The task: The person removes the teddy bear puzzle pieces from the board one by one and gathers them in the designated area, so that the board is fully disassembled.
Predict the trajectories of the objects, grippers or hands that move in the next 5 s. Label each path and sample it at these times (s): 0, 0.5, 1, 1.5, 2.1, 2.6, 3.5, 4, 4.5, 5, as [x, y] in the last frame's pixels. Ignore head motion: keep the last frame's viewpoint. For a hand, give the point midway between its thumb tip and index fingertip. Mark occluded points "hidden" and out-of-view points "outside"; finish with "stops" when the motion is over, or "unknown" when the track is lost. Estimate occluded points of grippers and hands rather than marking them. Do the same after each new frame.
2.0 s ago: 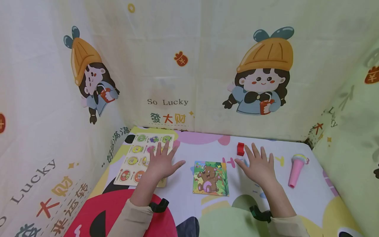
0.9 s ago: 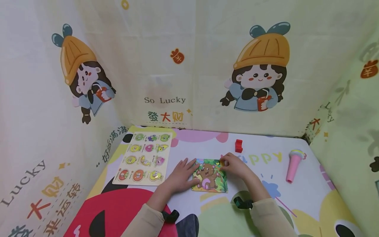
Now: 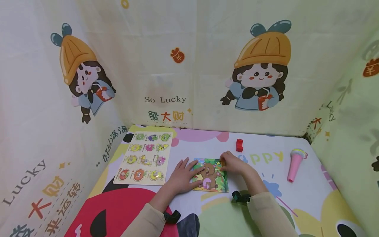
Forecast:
green puzzle corner piece with a dark spot: [219, 166] [219, 165] [218, 165] [218, 165] [221, 166] [220, 163] [221, 162] [250, 160] [265, 162] [266, 162]
right hand: [221, 167] [220, 167] [220, 167] [220, 167] [222, 168] [221, 163] [223, 163] [253, 160] [268, 163] [269, 163]

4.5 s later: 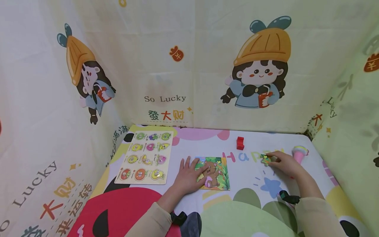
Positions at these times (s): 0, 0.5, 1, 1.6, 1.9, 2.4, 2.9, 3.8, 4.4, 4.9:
right hand: [269, 161] [270, 161] [251, 155] [219, 160] [216, 164] [215, 163] [213, 164] [214, 163] [213, 161] [216, 159]

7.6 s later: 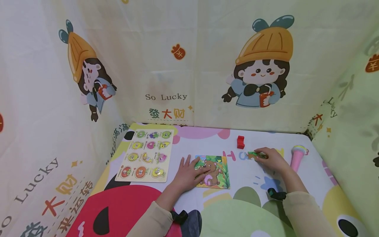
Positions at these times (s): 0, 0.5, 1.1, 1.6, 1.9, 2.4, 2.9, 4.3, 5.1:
green and blue puzzle corner piece: [202, 162] [202, 162] [202, 162] [202, 162] [201, 162] [201, 162] [201, 161] [201, 160] [236, 154]
right hand: [256, 156] [254, 156] [223, 157] [206, 162] [204, 163] [205, 162] [205, 162] [205, 160] [239, 155]

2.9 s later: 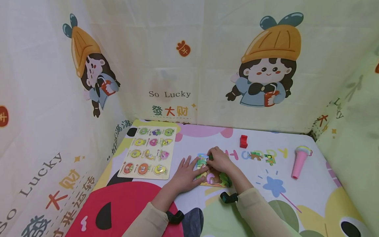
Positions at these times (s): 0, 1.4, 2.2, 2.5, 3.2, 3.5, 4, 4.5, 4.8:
green and blue puzzle corner piece: [204, 160] [204, 159] [239, 153] [242, 154] stops
right hand: [207, 161] [207, 159] [242, 155] [244, 156] [236, 158] [225, 169] [223, 172] stops

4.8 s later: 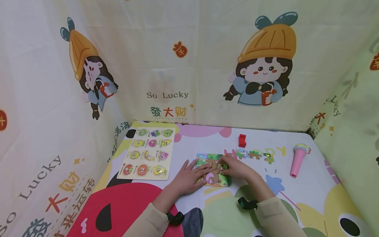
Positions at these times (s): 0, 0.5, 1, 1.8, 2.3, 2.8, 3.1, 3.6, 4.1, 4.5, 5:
puzzle piece with bear paw and leaves: [222, 168] [222, 167] [223, 167] [223, 167] [237, 166] [266, 167] [269, 168] stops
right hand: [220, 170] [220, 171] [220, 170] [221, 171] [238, 168] [268, 170] [271, 171] [271, 174] [234, 166] [213, 171] [212, 171]

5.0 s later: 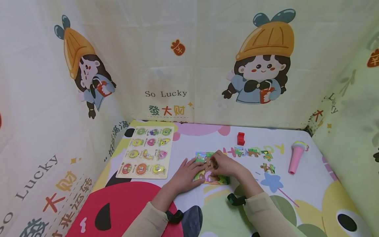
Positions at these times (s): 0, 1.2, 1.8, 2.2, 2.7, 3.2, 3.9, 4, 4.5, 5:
brown bear body puzzle piece: [210, 167] [212, 165] [214, 164] [235, 163] [254, 165] stops
right hand: [211, 169] [212, 163] [217, 161] [236, 159] [256, 161] [259, 162] [258, 164] [258, 165] [243, 162] [209, 168]

